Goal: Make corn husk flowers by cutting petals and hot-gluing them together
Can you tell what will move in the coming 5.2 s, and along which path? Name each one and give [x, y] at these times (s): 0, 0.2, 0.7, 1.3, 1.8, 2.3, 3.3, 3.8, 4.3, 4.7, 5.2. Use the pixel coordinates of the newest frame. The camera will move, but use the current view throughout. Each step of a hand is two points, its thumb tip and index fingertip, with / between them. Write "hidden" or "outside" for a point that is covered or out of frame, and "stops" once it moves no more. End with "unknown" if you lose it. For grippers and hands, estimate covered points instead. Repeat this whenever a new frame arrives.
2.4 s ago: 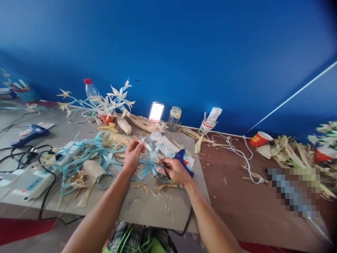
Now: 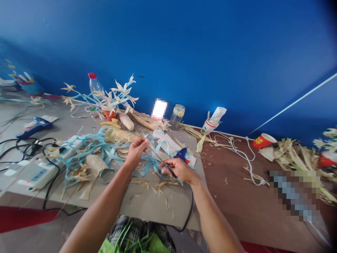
black-handled scissors: [164, 164] [164, 164] [163, 164] [177, 150] [180, 148] [183, 146] [184, 147] [183, 151] [166, 161] [155, 166] [154, 163]
pale corn husk petal piece: [151, 145] [150, 145] [147, 143] [158, 146] [167, 152] [169, 155] [162, 147] [161, 145] [156, 141] [152, 140] [152, 140]
left hand: [150, 140]/[148, 143] [150, 140]/[148, 143] [145, 138]/[143, 141] [157, 145]/[153, 146] [166, 154]/[163, 153] [167, 161]/[166, 160] [164, 152]/[159, 153] [163, 151]/[159, 150] [158, 146]/[155, 145] [153, 143]/[151, 143] [153, 143]/[151, 143]
right hand: [160, 172]/[161, 170] [160, 172]/[161, 171] [161, 175]/[161, 170] [169, 154]/[173, 143] [173, 151]/[177, 142] [175, 149]/[179, 142] [181, 152]/[186, 144] [181, 153]/[181, 151] [166, 164]/[170, 158] [155, 167]/[160, 161] [155, 163]/[157, 157]

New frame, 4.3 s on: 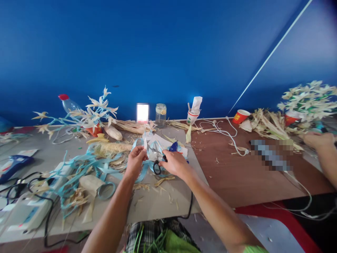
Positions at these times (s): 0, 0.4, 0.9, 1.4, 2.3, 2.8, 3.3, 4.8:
black-handled scissors: [159, 161] [150, 169] [148, 166] [150, 168] [154, 164] stops
pale corn husk petal piece: [145, 145] [141, 145] [142, 145] [143, 145] [151, 150] [156, 152] [157, 152] [141, 150]
left hand: [148, 149]/[145, 149] [143, 148]/[142, 148] [143, 148]/[142, 148] [144, 149]/[143, 149] [154, 151]/[152, 155] [156, 155]/[154, 158] [157, 156]/[154, 158] [142, 148]/[141, 150]
right hand: [161, 163]/[163, 157] [151, 169]/[154, 163] [150, 166]/[151, 159] [154, 174]/[155, 167] [152, 145]/[152, 150] unknown

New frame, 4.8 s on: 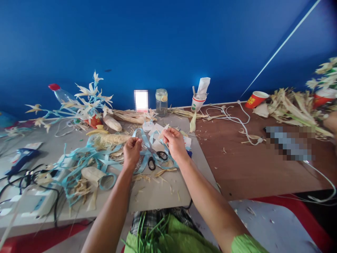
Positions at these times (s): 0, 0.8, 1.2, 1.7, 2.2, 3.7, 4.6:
pale corn husk petal piece: [140, 141] [147, 144] [149, 144] [138, 133] [132, 132] [137, 135] [142, 138]
thin corn husk tying strip: hidden hidden hidden hidden hidden [175, 115] [147, 143]
left hand: [141, 139]/[140, 141] [147, 143]/[148, 146] [146, 145]/[150, 143] [143, 140]/[142, 143] [138, 137]/[137, 142] [142, 139]/[142, 144] [145, 140]/[143, 140]
right hand: [163, 129]/[167, 138] [160, 133]/[163, 140] [155, 136]/[159, 142] [149, 142]/[150, 145] [144, 172]/[146, 172] [177, 115]/[175, 118] [146, 145]/[149, 139]

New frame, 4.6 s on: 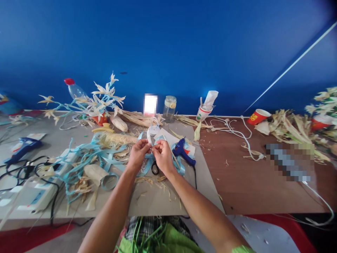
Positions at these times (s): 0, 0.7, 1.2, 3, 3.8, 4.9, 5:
pale corn husk petal piece: [150, 141] [152, 141] [138, 134] hidden [155, 148] [160, 152] [160, 152]
thin corn husk tying strip: [154, 146] [154, 146] [149, 145] [161, 154] [160, 148] [163, 154] [163, 154]
left hand: [153, 143]/[150, 143] [155, 145]/[153, 145] [143, 139]/[141, 140] unknown
right hand: [152, 148]/[156, 143] [153, 147]/[158, 142] [156, 148]/[154, 147] [163, 143]/[164, 146] [163, 142]/[164, 145] [160, 145]/[160, 148] [160, 144]/[162, 148]

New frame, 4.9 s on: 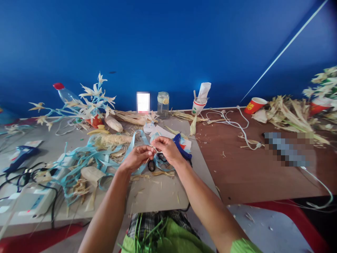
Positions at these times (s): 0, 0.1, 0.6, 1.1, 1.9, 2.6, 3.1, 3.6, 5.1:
pale corn husk petal piece: [153, 149] [153, 149] [154, 151] [152, 150] [155, 149] [152, 149] [153, 148] [154, 149] [146, 144]
thin corn husk tying strip: [156, 151] [156, 151] [155, 146] [151, 147] [154, 144] [150, 146] [151, 145] [156, 142] [159, 149]
left hand: [153, 152]/[155, 152] [153, 153]/[155, 153] [155, 154]/[153, 154] [153, 154]/[153, 154] [156, 153]/[155, 153] [153, 152]/[153, 152] [155, 153]/[155, 152] [155, 149]/[154, 150] [146, 143]/[145, 144]
right hand: [152, 143]/[153, 145] [152, 141]/[155, 145] [158, 134]/[164, 143] [149, 147]/[148, 149] [154, 138]/[163, 145] [150, 144]/[153, 150] [152, 141]/[159, 146] [153, 140]/[159, 146] [147, 145]/[148, 148]

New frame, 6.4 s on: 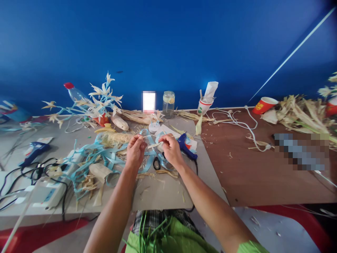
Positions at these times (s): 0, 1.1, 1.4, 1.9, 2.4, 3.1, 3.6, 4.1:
black-handled scissors: [157, 158] [157, 158] [157, 157] [166, 146] [151, 145] [156, 146] [149, 153] [149, 152]
pale corn husk petal piece: [151, 146] [149, 148] [148, 148] [141, 139] [137, 136] [145, 139] [137, 138] [139, 138]
left hand: [144, 137]/[141, 138] [141, 137]/[140, 139] [141, 138]/[140, 139] [139, 139]/[137, 140] [143, 141]/[142, 143] [145, 139]/[143, 141] [134, 135]/[132, 138] [136, 136]/[133, 138]
right hand: [163, 142]/[159, 142] [167, 152]/[163, 150] [165, 157]/[166, 157] [176, 138]/[180, 143] [157, 138]/[160, 143] [152, 155]/[149, 147] [146, 162]/[146, 157] [146, 159]/[146, 155]

